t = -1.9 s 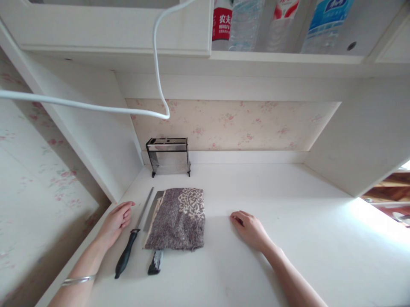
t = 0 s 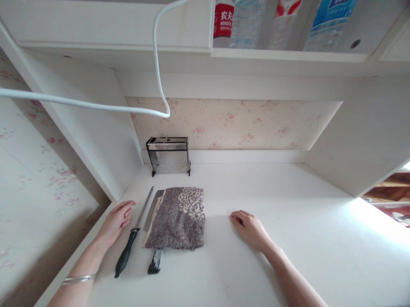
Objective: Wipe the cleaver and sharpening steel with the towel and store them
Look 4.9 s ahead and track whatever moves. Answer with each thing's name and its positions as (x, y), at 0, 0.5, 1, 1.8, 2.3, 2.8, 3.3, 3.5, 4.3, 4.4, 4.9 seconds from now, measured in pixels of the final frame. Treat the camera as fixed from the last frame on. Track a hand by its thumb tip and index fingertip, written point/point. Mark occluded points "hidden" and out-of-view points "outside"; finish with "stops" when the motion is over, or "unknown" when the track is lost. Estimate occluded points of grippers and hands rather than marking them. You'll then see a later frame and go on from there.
metal knife holder with black frame: (169, 155) (169, 155) (169, 155) (169, 155) (182, 155) (223, 155) stops
gray-brown patterned towel: (177, 218) (177, 218) (177, 218) (177, 218) (177, 218) (177, 218) (177, 218) (177, 218) (182, 210) (189, 209) (230, 198)
steel cleaver with dark handle: (152, 220) (152, 220) (152, 220) (152, 220) (152, 220) (152, 220) (152, 220) (152, 220) (152, 220) (158, 224) (160, 223)
left hand: (135, 203)/(136, 205) (134, 204)/(135, 205) (135, 203)/(135, 204) (143, 147)/(147, 149) unknown
right hand: (235, 217)/(231, 218) (235, 217)/(231, 219) (234, 217)/(230, 218) (183, 164)/(191, 153) (192, 159)/(199, 149) (233, 162)/(240, 152) (233, 164)/(240, 150) (233, 166)/(239, 153) (189, 231)/(184, 210) (198, 225)/(191, 207) (235, 197)/(232, 197)

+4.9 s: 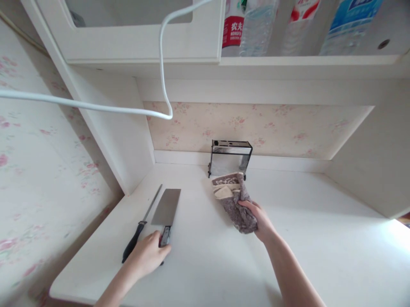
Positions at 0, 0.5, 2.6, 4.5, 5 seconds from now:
gray-brown patterned towel: (234, 202) (238, 201) (262, 205) (230, 222) (228, 223)
steel cleaver with dark handle: (165, 219) (186, 201) (232, 220) (225, 192) (226, 193)
left hand: (166, 243)/(161, 247) (191, 231)/(189, 231) (222, 248)/(220, 246) (205, 214)/(209, 237) (206, 215)/(207, 241)
right hand: (239, 202)/(236, 201) (252, 198)/(244, 199) (258, 197)/(254, 195) (227, 216)/(223, 214) (225, 219)/(221, 217)

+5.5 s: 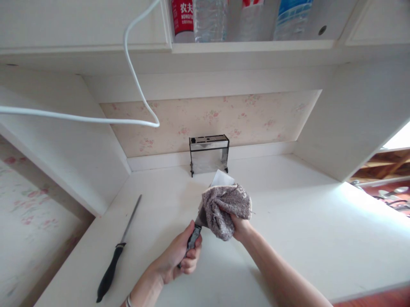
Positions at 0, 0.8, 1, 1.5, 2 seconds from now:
gray-brown patterned towel: (225, 210) (275, 189) (288, 191) (276, 191) (272, 192)
steel cleaver with dark handle: (206, 211) (220, 224) (216, 217) (220, 209) (225, 215)
left hand: (193, 221)/(198, 246) (200, 233)/(203, 254) (210, 226)/(211, 243) (220, 223)/(216, 230) (237, 230)/(229, 238)
right hand: (221, 207)/(219, 203) (277, 181)/(271, 176) (295, 184)/(290, 178) (282, 185)/(274, 179) (276, 184)/(267, 180)

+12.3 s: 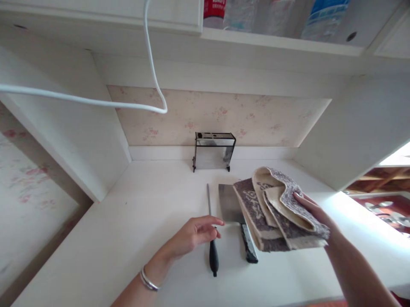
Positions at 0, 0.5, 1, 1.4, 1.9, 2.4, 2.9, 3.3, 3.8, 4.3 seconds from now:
gray-brown patterned towel: (279, 210) (292, 222) stops
left hand: (217, 231)/(223, 223) (209, 217)/(211, 218) stops
right hand: (290, 198)/(285, 191) (303, 205)/(304, 203) (261, 198)/(259, 197) (254, 202)/(252, 202) (252, 204)/(249, 204) (249, 205)/(247, 205) (248, 206)/(245, 206) stops

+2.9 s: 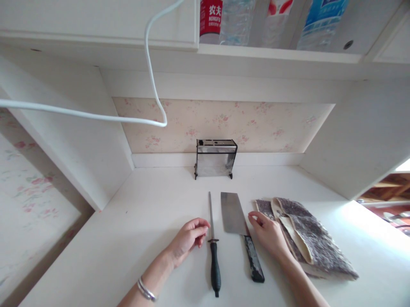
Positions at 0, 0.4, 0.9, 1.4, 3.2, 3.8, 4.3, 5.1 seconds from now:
steel cleaver with dark handle: (237, 226) (237, 226) (237, 226) (237, 226) (254, 184) (240, 128) (230, 126) hidden
right hand: (251, 217)/(248, 216) (251, 217)/(248, 217) (249, 217)/(247, 218) (249, 217)/(247, 218) (266, 184)/(266, 183) (249, 119)/(252, 121) (241, 106)/(248, 118) unknown

